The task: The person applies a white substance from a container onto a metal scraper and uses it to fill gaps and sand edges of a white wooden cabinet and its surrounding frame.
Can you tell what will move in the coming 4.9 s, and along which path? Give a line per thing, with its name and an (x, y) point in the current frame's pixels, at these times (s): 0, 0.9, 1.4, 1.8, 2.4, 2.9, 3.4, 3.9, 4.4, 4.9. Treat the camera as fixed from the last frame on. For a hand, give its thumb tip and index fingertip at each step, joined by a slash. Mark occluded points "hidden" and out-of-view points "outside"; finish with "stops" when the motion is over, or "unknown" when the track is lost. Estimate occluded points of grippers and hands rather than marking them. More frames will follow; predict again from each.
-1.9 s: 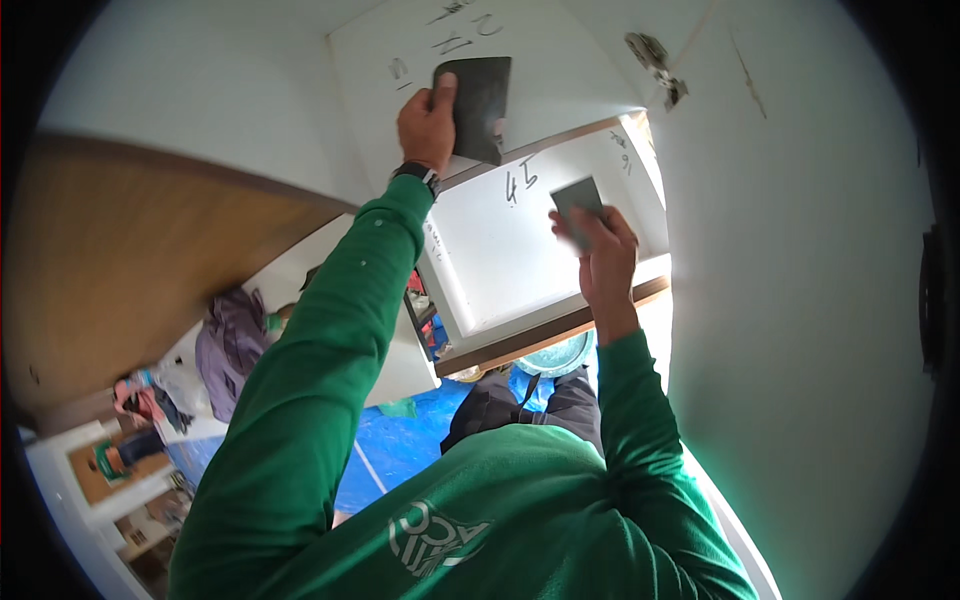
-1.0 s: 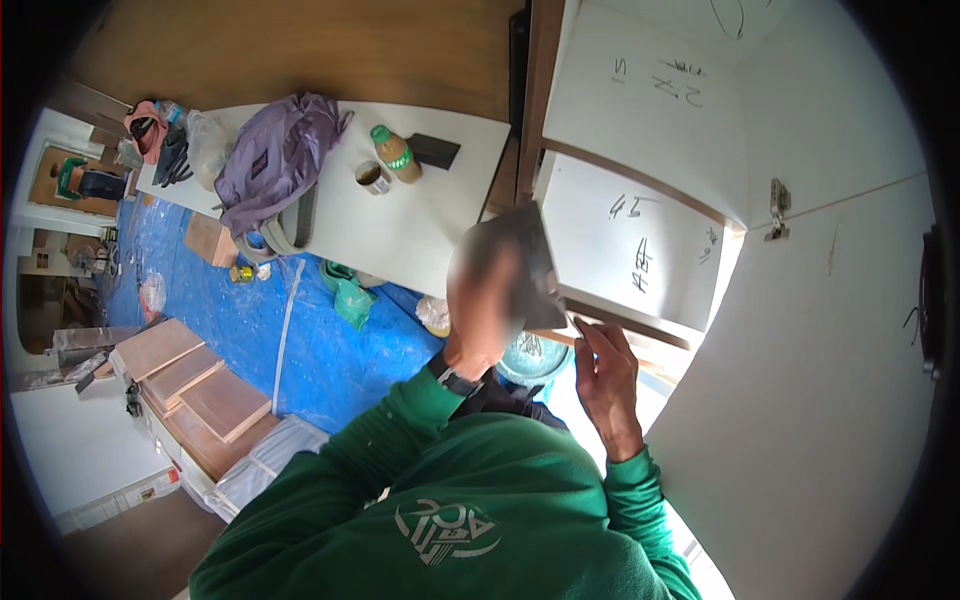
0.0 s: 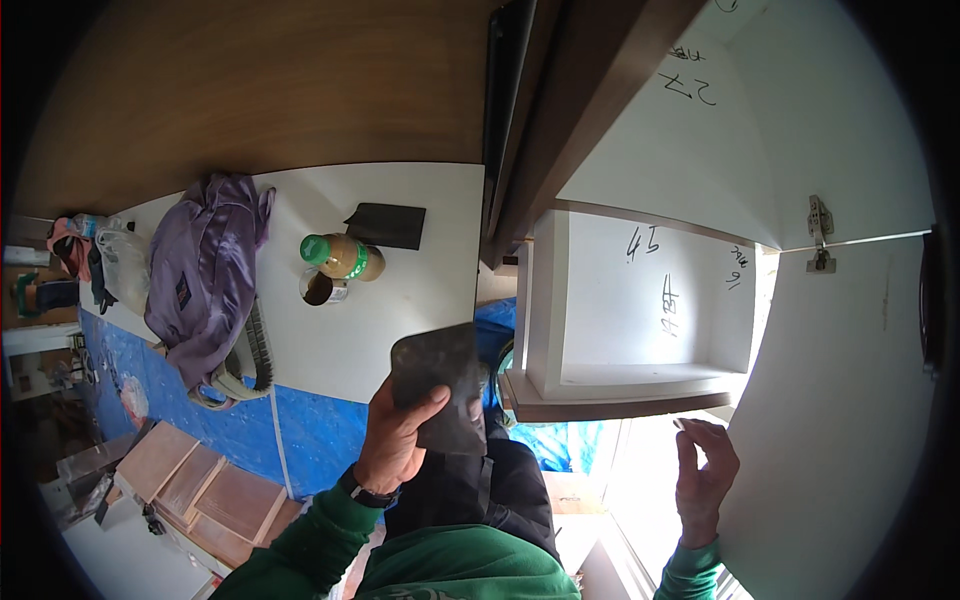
large dark metal scraper: (441, 387) (552, 482) (430, 440) (414, 452) (492, 475) (517, 464) stops
small gray metal scraper: (681, 426) (621, 506) (607, 471) (645, 308) (601, 291) (615, 217) (607, 204) stops
left hand: (443, 389)/(439, 359) (572, 485)/(563, 441) (444, 446)/(423, 402) (389, 433)/(412, 426) (465, 470)/(483, 459) (499, 467)/(511, 452) stops
right hand: (682, 438)/(683, 426) (613, 539)/(608, 523) (624, 479)/(618, 473) (637, 325)/(649, 292) (614, 297)/(582, 296) (634, 235)/(606, 231) (623, 215)/(602, 213) (624, 217)/(603, 214) (617, 214)/(590, 212) (620, 216)/(592, 213)

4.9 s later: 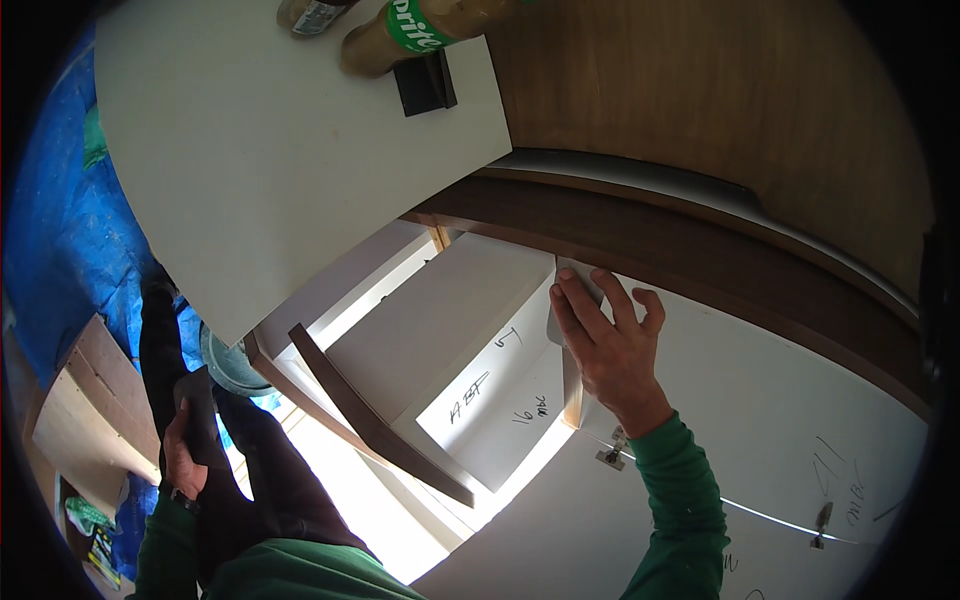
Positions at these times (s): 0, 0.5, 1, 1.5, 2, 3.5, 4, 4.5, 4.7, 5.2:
large dark metal scraper: (197, 415) (198, 414) (197, 412) (197, 412) (189, 410) (58, 244) (143, 213) (178, 203) (179, 194) (174, 187)
small gray metal scraper: (573, 300) (574, 308) (583, 303) (579, 304) (568, 338) (498, 323) (517, 292) (524, 286) (528, 286) (537, 293)
right hand: (573, 321)/(564, 296) (578, 329)/(566, 304) (584, 319)/(572, 299) (581, 323)/(573, 300) (571, 346)/(564, 327) (508, 324)/(499, 306) (527, 290)/(520, 279) (534, 286)/(524, 274) (537, 287)/(530, 275) (548, 294)/(541, 280)

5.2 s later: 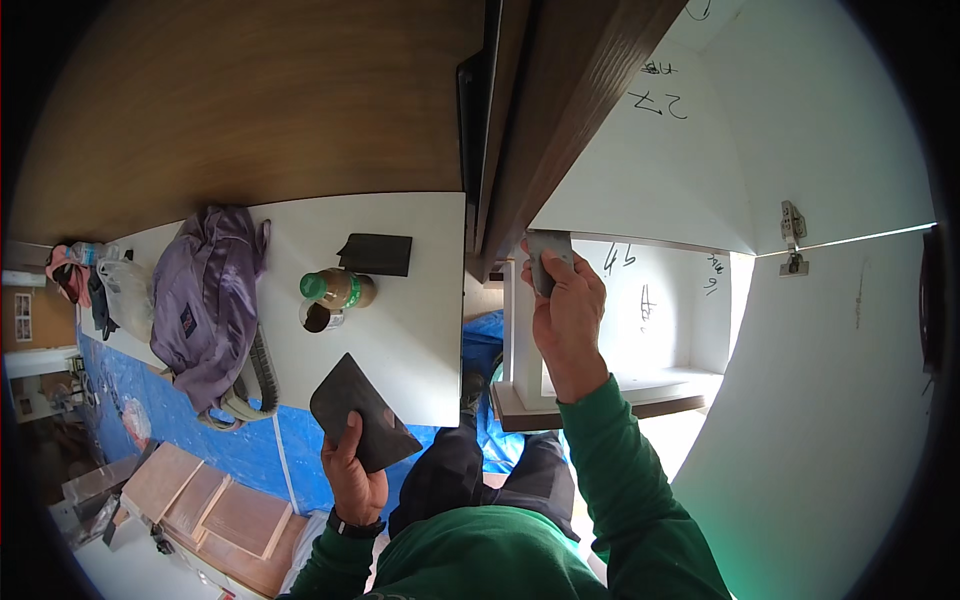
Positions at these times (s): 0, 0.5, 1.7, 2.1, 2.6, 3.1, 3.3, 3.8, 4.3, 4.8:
large dark metal scraper: (362, 415) (362, 424) (384, 403) (383, 398) (377, 394) (377, 395) (376, 396) (379, 394) (377, 392) (389, 375)
small gray metal scraper: (549, 256) (570, 270) (544, 261) (544, 259) (547, 256) (549, 257) (552, 258) (562, 251) (575, 234) (566, 266)
left hand: (353, 418)/(352, 403) (353, 426)/(351, 407) (364, 403)/(370, 380) (363, 400)/(369, 378) (357, 395)/(365, 376) (357, 397)/(364, 376) (357, 398)/(364, 378) (361, 396)/(366, 374) (359, 392)/(364, 372) (367, 376)/(377, 353)
right hand: (552, 251)/(547, 243) (570, 265)/(565, 253) (541, 257)/(537, 248) (540, 255)/(537, 247) (544, 255)/(540, 246) (549, 253)/(543, 243) (555, 255)/(549, 242) (559, 253)/(570, 242) (572, 236)/(581, 221) (569, 272)/(578, 259)

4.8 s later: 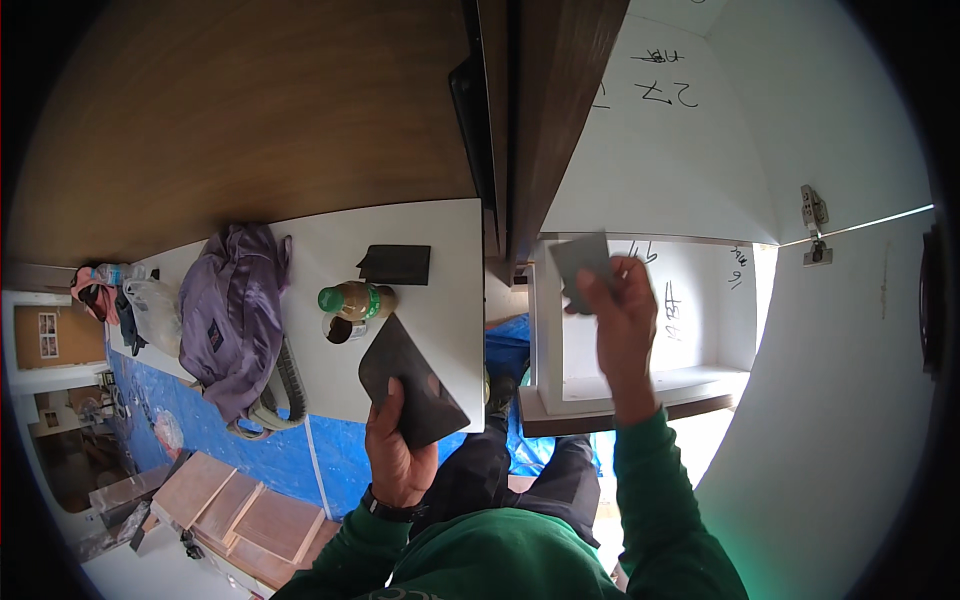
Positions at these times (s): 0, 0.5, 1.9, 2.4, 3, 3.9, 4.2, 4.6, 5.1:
large dark metal scraper: (410, 384) (431, 339) (448, 374) stops
small gray metal scraper: (582, 268) (549, 355) (584, 266) (575, 264) (575, 263) (568, 266) stops
left hand: (388, 385)/(398, 362) (399, 344)/(415, 317) (438, 372)/(442, 367) stops
right hand: (585, 275)/(594, 260) (551, 364)/(545, 352) (578, 284)/(564, 264) (582, 273)/(559, 251) stops

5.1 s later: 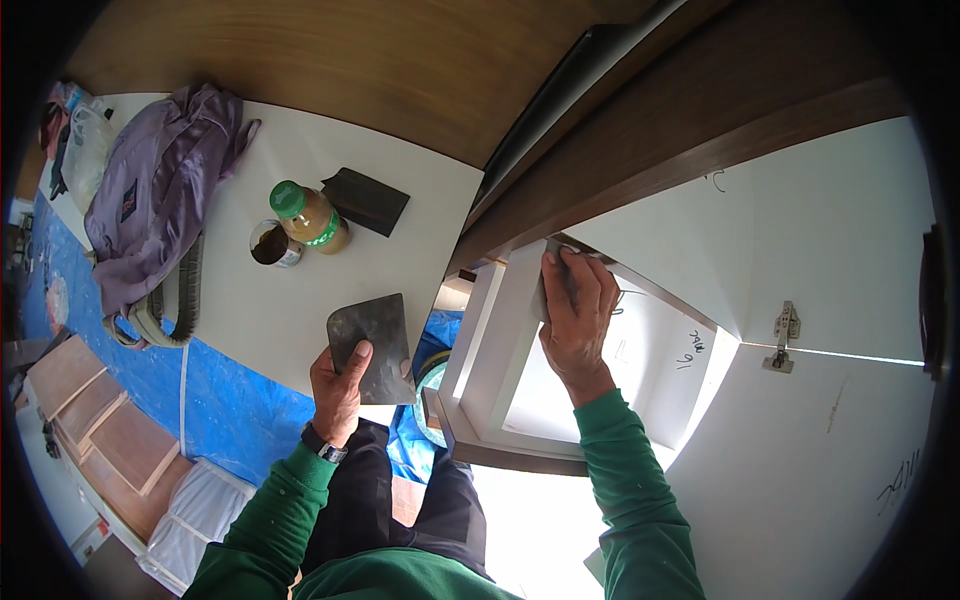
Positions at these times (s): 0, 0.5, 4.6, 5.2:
small gray metal scraper: (554, 279) (537, 300) (512, 236) (498, 237)
right hand: (558, 294)/(549, 259) (539, 321)/(539, 292) (478, 233)/(539, 234) (467, 252)/(511, 230)

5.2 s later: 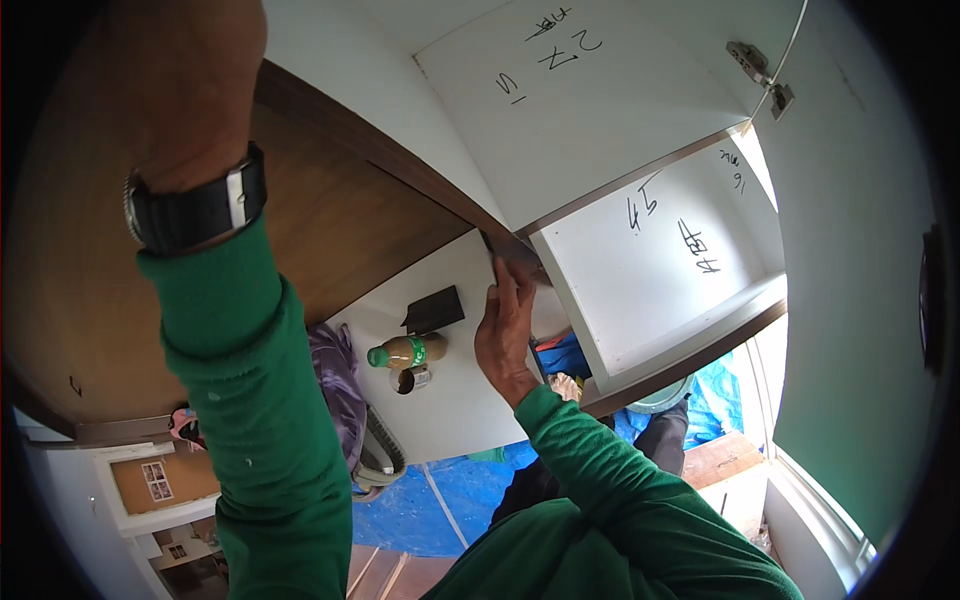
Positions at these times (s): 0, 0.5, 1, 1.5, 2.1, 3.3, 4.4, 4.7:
large dark metal scraper: hidden hidden (680, 454) (642, 456) (599, 461) (516, 533) (393, 500) (389, 507)
small gray metal scraper: (499, 267) (578, 444) (731, 523) (762, 470) (804, 479) (768, 496) (750, 501) (749, 503)
right hand: (495, 291)/(499, 257) (590, 462)/(579, 438) (718, 547)/(738, 508) (751, 501)/(738, 489) (812, 483)/(810, 477) (769, 507)/(772, 500) (753, 497)/(750, 483) (749, 495)/(750, 482)

